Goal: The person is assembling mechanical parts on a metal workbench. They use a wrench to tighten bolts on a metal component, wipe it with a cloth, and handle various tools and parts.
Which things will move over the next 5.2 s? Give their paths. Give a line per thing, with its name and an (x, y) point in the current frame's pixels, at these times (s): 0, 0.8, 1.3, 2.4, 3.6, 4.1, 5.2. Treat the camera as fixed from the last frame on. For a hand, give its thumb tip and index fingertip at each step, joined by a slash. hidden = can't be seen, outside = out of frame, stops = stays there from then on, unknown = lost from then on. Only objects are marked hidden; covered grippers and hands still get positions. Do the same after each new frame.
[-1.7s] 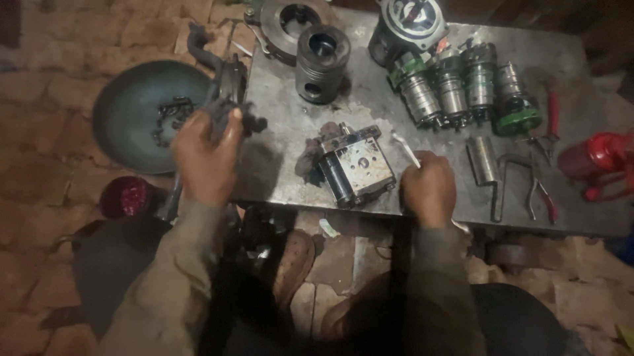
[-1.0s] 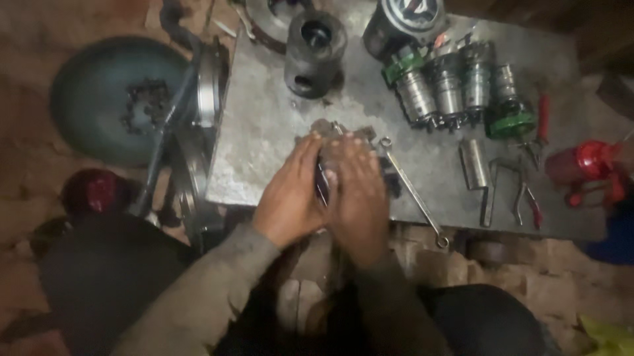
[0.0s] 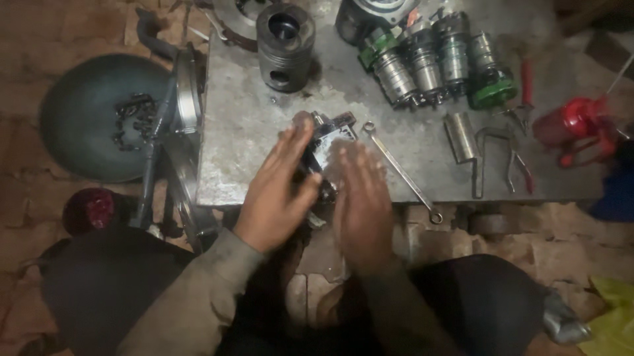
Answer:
black and silver gear pump: (330, 151) (330, 153) (321, 158) (330, 148) (323, 150) (309, 162) (335, 130)
brown oil-stained rag: (345, 160) (363, 145) (343, 115) (364, 134) (339, 155) (338, 159) (348, 115)
dark grey greasy rag: (301, 125) (303, 123) (298, 129) (313, 111) (294, 140) (294, 140) (307, 133)
left hand: (313, 176)/(305, 126) (323, 202)/(300, 134) (298, 183)/(280, 140) (342, 195)/(285, 125) (287, 180)/(288, 163) (286, 201)/(258, 168) (335, 176)/(329, 156)
right hand: (341, 180)/(340, 149) (366, 165)/(353, 145) (355, 136)/(340, 115) (374, 145)/(373, 141) (312, 183)/(364, 130) (315, 179)/(345, 135) (346, 143)/(346, 132)

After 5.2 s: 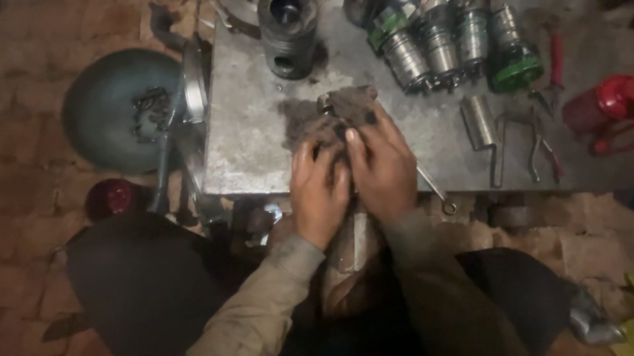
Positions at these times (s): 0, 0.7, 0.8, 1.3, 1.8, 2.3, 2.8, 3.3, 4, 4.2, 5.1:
black and silver gear pump: (342, 121) (355, 118) (355, 122) (353, 118) (353, 120) (336, 133) (345, 138) (345, 138) (346, 138) (333, 142) (324, 142)
brown oil-stained rag: (355, 105) (368, 114) (367, 114) (366, 135) (362, 140) (360, 132) (398, 122) (370, 168) (374, 137) (362, 123) (354, 111)
dark grey greasy rag: (309, 125) (313, 140) (328, 168) (312, 133) (308, 137) (290, 152) (308, 138) (302, 152) (315, 130) (304, 131) (300, 102)
left hand: (342, 169)/(336, 148) (338, 173)/(345, 161) (350, 192)/(358, 179) (331, 182)/(339, 169) (326, 162)/(319, 150) (307, 168)/(298, 159) (302, 132)/(301, 116) (311, 158)/(311, 166) (309, 111)/(337, 116) (294, 99)/(331, 110) (310, 115)/(318, 93)
right hand: (352, 134)/(353, 123) (377, 104)/(387, 77) (378, 103)/(387, 78) (377, 107)/(384, 80) (367, 109)/(387, 78) (372, 118)/(372, 116) (412, 121)/(403, 118) (375, 171)/(380, 168) (380, 124)/(358, 123) (352, 131)/(348, 121) (350, 126)/(358, 99)

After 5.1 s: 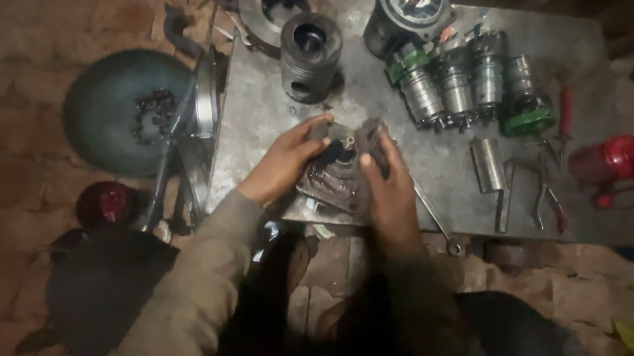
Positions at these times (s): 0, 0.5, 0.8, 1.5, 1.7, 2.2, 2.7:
brown oil-stained rag: (371, 144) (373, 136) (366, 150) (372, 156) (371, 150) (354, 155) (364, 158)
dark grey greasy rag: (320, 133) (314, 133) (326, 146) (319, 148) (318, 144) (317, 146) (319, 160)
left hand: (327, 143)/(335, 120) (317, 105)/(330, 117) (319, 162)/(328, 136) (333, 165)/(326, 135) (316, 146)/(331, 149) (310, 148)/(325, 151) (330, 163)/(334, 144)
right hand: (367, 160)/(375, 131) (397, 126)/(381, 112) (358, 181)/(372, 134) (339, 189)/(396, 132) (330, 177)/(396, 116) (325, 178)/(361, 134) (343, 182)/(362, 131)

